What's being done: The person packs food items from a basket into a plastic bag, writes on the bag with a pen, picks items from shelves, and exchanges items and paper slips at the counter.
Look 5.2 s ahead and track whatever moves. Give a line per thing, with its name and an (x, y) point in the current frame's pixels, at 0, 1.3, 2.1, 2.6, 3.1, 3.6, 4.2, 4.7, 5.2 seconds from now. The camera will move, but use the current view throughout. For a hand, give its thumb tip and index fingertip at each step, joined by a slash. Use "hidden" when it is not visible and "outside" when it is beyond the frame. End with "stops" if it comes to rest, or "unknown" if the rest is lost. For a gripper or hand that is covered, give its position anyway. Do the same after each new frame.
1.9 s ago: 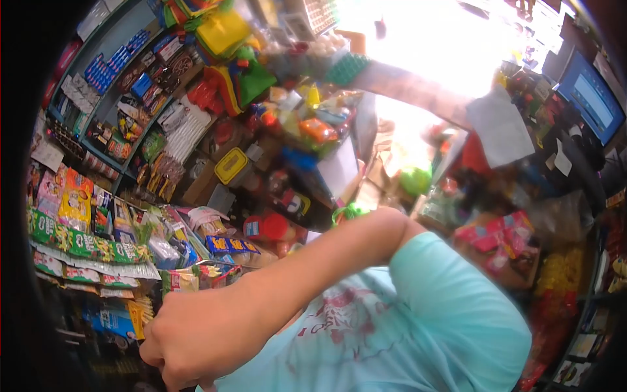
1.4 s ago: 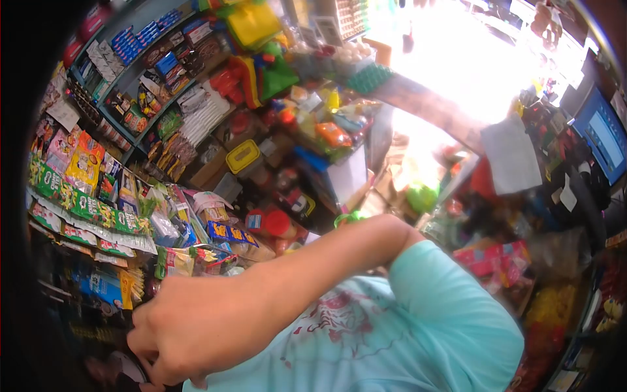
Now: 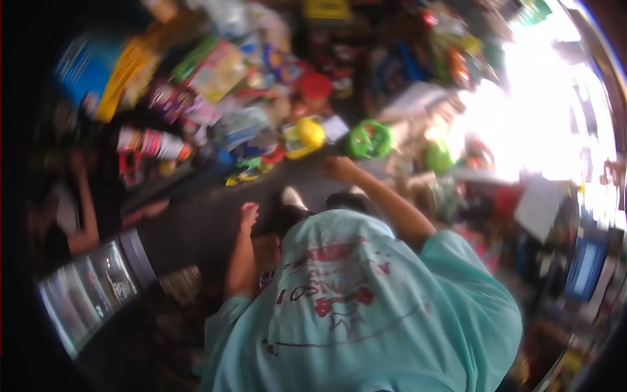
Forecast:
left hand: (258, 205)/(257, 205) (461, 160)/(462, 160) (318, 237)/(320, 238) (385, 145)/(388, 146) (569, 177)/(566, 177) (444, 110)/(440, 106) (424, 144)/(417, 144) (407, 188)/(404, 191) (430, 132)/(428, 134)
right hand: (325, 177)/(330, 169) (403, 225)/(404, 227) (431, 201)/(430, 203) (417, 184)/(417, 189) (429, 200)/(429, 203) (447, 185)/(446, 187) (514, 136)/(512, 138) (519, 139)/(506, 133) (519, 139)/(508, 134)

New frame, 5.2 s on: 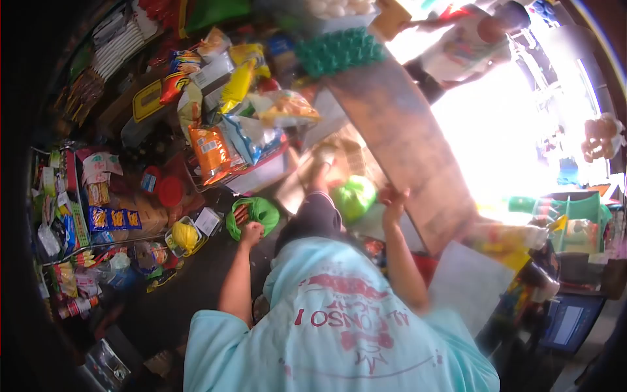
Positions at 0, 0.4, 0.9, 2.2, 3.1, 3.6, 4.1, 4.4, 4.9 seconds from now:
left hand: (262, 225)/(263, 227) (255, 255)/(255, 255) (211, 324)/(213, 323) (141, 335)/(143, 335) (143, 336)/(145, 336) (152, 341)/(154, 340) (132, 345)/(134, 342) (130, 348)/(131, 345) (98, 362)/(102, 365)
right hand: (409, 189)/(387, 185) (409, 188)/(385, 187) (404, 191)/(395, 191) (205, 282)/(212, 284) (187, 292)/(195, 291) (180, 286)/(185, 284) (167, 281)/(173, 283) (175, 291)/(180, 287) (164, 284)/(163, 278)

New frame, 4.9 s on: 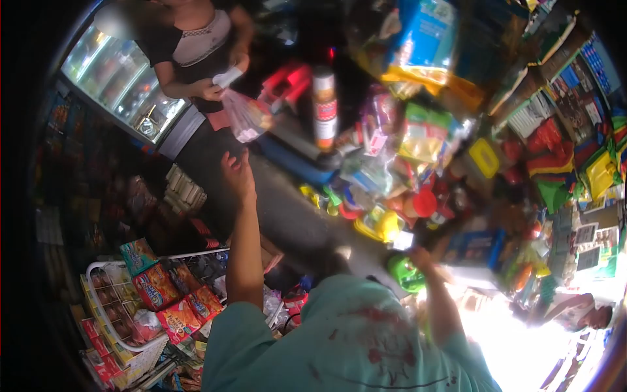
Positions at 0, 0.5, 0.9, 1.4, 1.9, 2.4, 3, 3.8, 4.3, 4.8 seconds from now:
pink plastic bag of goods: (247, 117) (247, 117) (287, 154) (397, 230) (473, 287) (519, 344) (530, 360) (537, 371) (547, 356) (544, 352)
long printed receipt: (227, 76) (227, 76) (269, 140) (360, 209) (487, 285) (520, 364) outside (562, 381) (569, 369) (566, 361)
small white paper slip: hidden hidden hidden hidden (448, 243) (505, 313) (524, 375) (544, 368) (559, 358) (555, 351)
left hand: (246, 152)/(231, 153) (253, 133)/(250, 131) (271, 152)/(267, 145) (347, 216)/(353, 197) (448, 258)/(449, 254) (504, 317)/(501, 315) (521, 378)/(519, 378) (542, 365)/(546, 365) (554, 358)/(554, 358) (536, 342)/(540, 334)
right hand: (406, 257)/(408, 253) (404, 271)/(403, 273) (390, 272)/(392, 273) (402, 213)/(399, 205) (477, 283)/(473, 289) (503, 355)/(498, 354) outside/(512, 389) (540, 387)/(541, 384) (551, 375)/(551, 373) (547, 369)/(546, 368)

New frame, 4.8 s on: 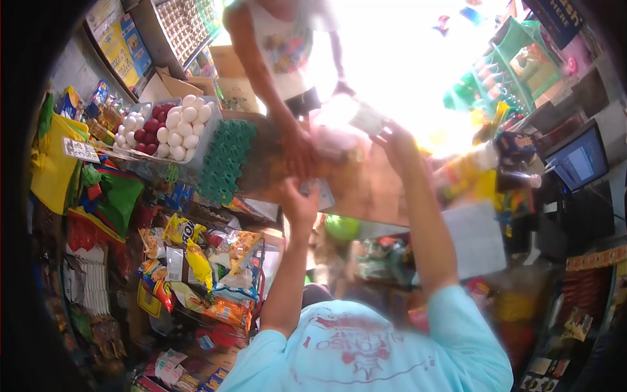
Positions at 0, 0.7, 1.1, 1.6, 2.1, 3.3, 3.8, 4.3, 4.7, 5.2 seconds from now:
long printed receipt: (366, 118) (369, 222) (367, 328) outside outside outside stops
blue banknote: (319, 192) (341, 209) hidden hidden hidden hidden hidden hidden hidden hidden
left hand: (318, 185)/(300, 180) (345, 243)/(340, 218) (365, 343)/(359, 326) outside outside outside outside outside outside outside
right hand: (388, 122)/(385, 122) (387, 221)/(384, 218) (378, 331)/(377, 322) outside outside outside outside outside (310, 391)/(308, 389) (327, 364)/(329, 358)

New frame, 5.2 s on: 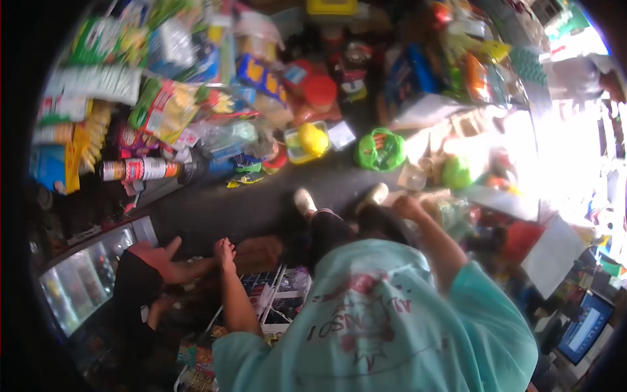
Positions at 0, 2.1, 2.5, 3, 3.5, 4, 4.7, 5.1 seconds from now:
cream-colored oblong food packet: hidden (143, 273) (154, 269) (167, 268) (187, 247) (313, 206) (445, 183) (471, 176)
left hand: (230, 238)/(229, 237) (186, 279)/(194, 265) (148, 279)/(147, 267) (160, 275)/(163, 259) (180, 253)/(189, 235) (308, 213)/(329, 205) (434, 162)/(454, 182) (442, 159)/(442, 177)
right hand: (393, 206)/(395, 205) (357, 204)/(356, 205) (332, 184)/(331, 185) (342, 195)/(340, 205) (316, 208)/(320, 205) (351, 194)/(348, 195) (454, 160)/(439, 165) (489, 167)/(480, 161)

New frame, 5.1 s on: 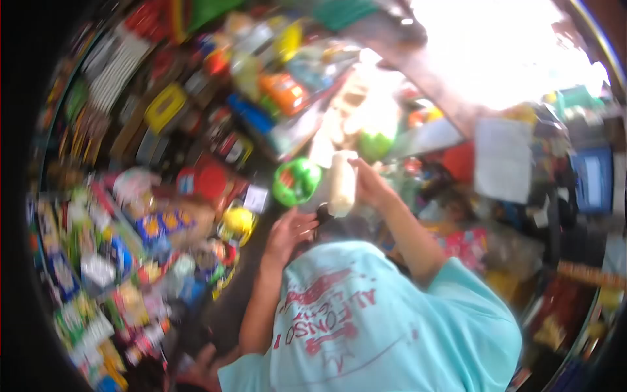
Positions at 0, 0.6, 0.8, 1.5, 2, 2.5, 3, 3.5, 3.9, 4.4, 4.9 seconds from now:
cream-colored oblong food packet: (342, 183) (458, 100) (458, 88) (445, 89) stops
left hand: (292, 208)/(307, 217) (306, 168)/(304, 165) (333, 158)/(332, 157) (345, 134)/(344, 135) (344, 149)/(346, 151) (364, 104)/(379, 110) (325, 145)/(307, 136) (310, 176)/(302, 169) (325, 193)/(319, 188) (279, 271)/(278, 264) (229, 310)/(230, 308)
right hand: (353, 159)/(342, 161) (469, 86)/(458, 87) (470, 73)/(461, 74) (456, 76)/(451, 78) (477, 77)/(471, 79) (396, 101)/(388, 83) (428, 73)/(428, 55) (446, 75)/(440, 74) (371, 148)/(359, 137) (280, 194)/(263, 184) (332, 205)/(332, 201)

